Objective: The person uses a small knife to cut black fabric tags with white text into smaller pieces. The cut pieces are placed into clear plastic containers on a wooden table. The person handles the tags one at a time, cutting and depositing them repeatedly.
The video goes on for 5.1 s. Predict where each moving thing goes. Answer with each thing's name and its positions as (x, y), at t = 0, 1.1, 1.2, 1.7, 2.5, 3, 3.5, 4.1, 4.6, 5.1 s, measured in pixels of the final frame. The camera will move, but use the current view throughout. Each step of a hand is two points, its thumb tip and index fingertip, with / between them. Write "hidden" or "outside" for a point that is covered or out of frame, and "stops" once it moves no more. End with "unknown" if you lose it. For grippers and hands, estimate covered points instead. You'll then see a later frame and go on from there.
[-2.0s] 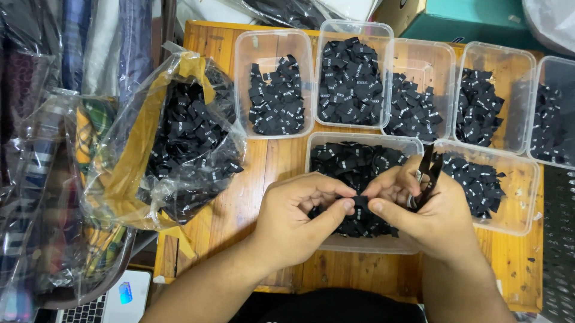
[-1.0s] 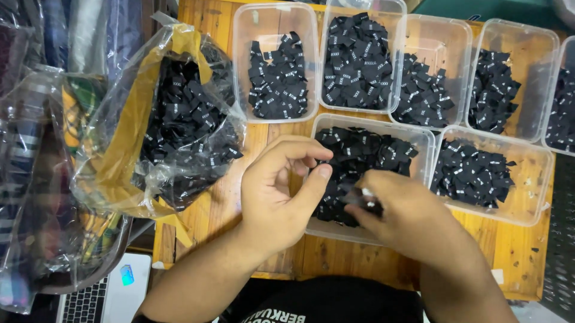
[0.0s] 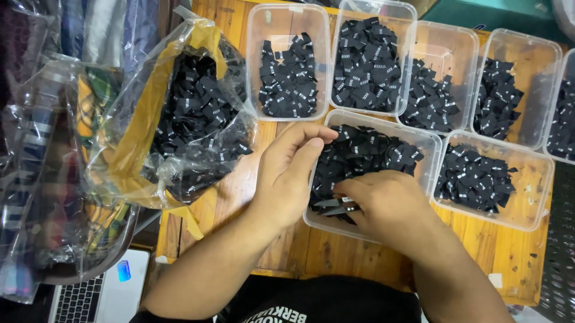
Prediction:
black thread snips: (340, 205) (425, 186) (420, 188) (393, 195) (384, 179) (367, 183) (368, 185) (367, 185) (367, 186) (379, 182)
black fabric tag with white text: hidden (367, 179) (365, 178) (355, 183) (360, 174) stops
left hand: (315, 138)/(334, 133) (362, 184)/(362, 166) (362, 185)/(365, 165) (358, 188)/(354, 165) (354, 173)/(354, 166) (351, 177)/(339, 159) (353, 181)/(342, 165) stops
right hand: (345, 203)/(338, 193) (386, 186)/(379, 179) (383, 188)/(376, 179) (365, 197)/(362, 193) (391, 190)/(364, 180) (372, 197)/(367, 208) (373, 200)/(366, 209) (372, 199)/(363, 204) (371, 198)/(362, 203) (388, 193)/(377, 211)

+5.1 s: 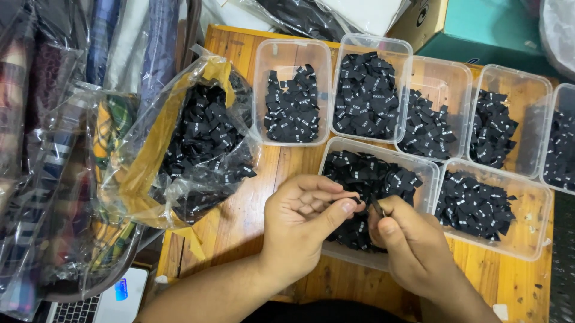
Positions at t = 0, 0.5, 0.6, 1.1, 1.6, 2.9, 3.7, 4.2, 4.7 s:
black thread snips: (377, 208) (367, 211) (367, 211) (365, 212) (377, 213) (425, 189) (439, 190) (435, 194) (414, 209)
left hand: (351, 206)/(339, 190) (348, 206)/(339, 190) (349, 205)/(339, 189) (347, 206)/(337, 192) (346, 206)/(336, 192) (291, 130)/(301, 110) (326, 215)/(325, 226) (360, 211)/(351, 222) (381, 213)/(390, 211)
right hand: (386, 220)/(376, 236) (370, 226)/(361, 224) (370, 226)/(366, 229) (368, 226)/(360, 222) (382, 221)/(372, 238) (425, 206)/(400, 195) (425, 177)/(434, 169) (418, 182)/(426, 175) (388, 220)/(386, 210)

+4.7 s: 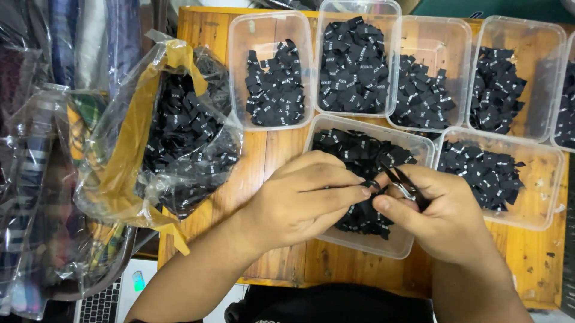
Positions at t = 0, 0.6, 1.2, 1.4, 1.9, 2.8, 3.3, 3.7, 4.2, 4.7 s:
black thread snips: (405, 188) (408, 193) (409, 191) (407, 194) (407, 195) (409, 196) (408, 194) (416, 190) (423, 183) (421, 189)
black fabric tag with white text: (370, 186) (370, 192) (369, 188) (370, 193) (367, 193) (369, 193) (368, 194) (371, 199) stops
left hand: (359, 197)/(369, 194) (358, 194)/(362, 184) (360, 197)/(357, 181) (361, 199)/(359, 185) (359, 196)/(351, 178) (365, 205)/(356, 182) (361, 202)/(356, 183) (371, 218)/(362, 192) (371, 215)/(371, 194) (370, 214)/(368, 194)
right hand: (377, 200)/(376, 190) (377, 200)/(380, 205) (376, 197)/(380, 198) (368, 203)/(377, 208) (374, 201)/(376, 197) (374, 204)/(379, 199) (371, 202)/(378, 205) (377, 197)/(382, 197) (385, 188)/(390, 198) (384, 192)/(389, 193)

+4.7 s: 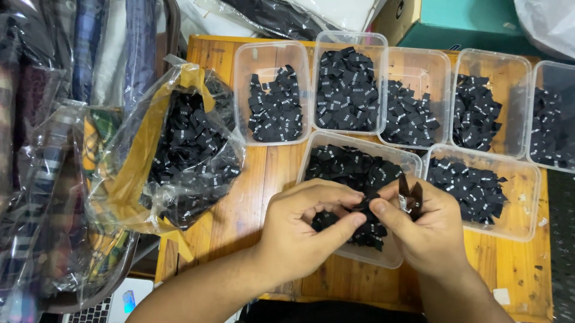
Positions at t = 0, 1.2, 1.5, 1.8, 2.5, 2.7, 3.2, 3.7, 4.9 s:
black thread snips: (410, 198) (393, 192) (367, 208) (358, 213) stops
black fabric tag with white text: (365, 206) (352, 198) (344, 201) (343, 207) (338, 207) stops
left hand: (362, 218)/(360, 200) (346, 202)/(345, 200) (339, 204)/(337, 202) (337, 207)/(335, 205) (333, 205)/(331, 203) (334, 206)/(333, 204) (334, 206)/(332, 206) stops
right hand: (376, 201)/(381, 203) (400, 200)/(365, 199) (376, 221)/(363, 230) (362, 226)/(351, 228) (355, 226)/(347, 221) stops

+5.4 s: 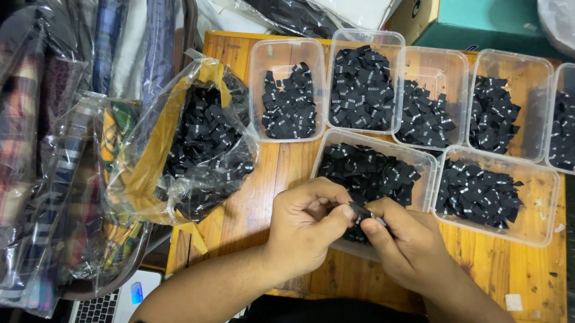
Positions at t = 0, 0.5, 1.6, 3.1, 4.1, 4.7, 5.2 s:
black thread snips: (368, 214) (403, 221) (400, 217) (410, 215) (385, 214) (367, 220) (366, 218)
black fabric tag with white text: (356, 210) (368, 215) (364, 200) (371, 214) (360, 211) (352, 214) (352, 213)
left hand: (352, 205)/(351, 210) (361, 217)/(362, 206) (358, 207)/(362, 187) (366, 221)/(364, 216) (353, 214)/(355, 207) (346, 213)/(345, 212) (346, 213)/(346, 209)
right hand: (367, 223)/(365, 224) (365, 232)/(370, 206) (369, 226)/(371, 215) (375, 222)/(378, 216) (384, 227)/(371, 228) (365, 232)/(356, 222) (364, 233)/(356, 221)

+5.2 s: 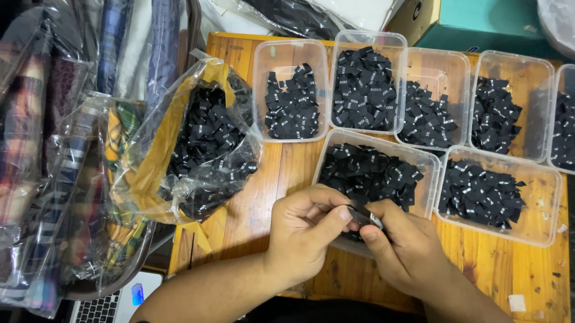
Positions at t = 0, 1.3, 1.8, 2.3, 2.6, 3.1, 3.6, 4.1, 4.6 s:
right hand: (366, 231)/(358, 219) (369, 233)/(366, 223) (370, 233)/(364, 224) (374, 230)/(365, 226) (370, 232)/(363, 228) (376, 229)/(367, 225) (373, 230)/(365, 230) (381, 220)/(374, 228) (369, 227)/(360, 222)

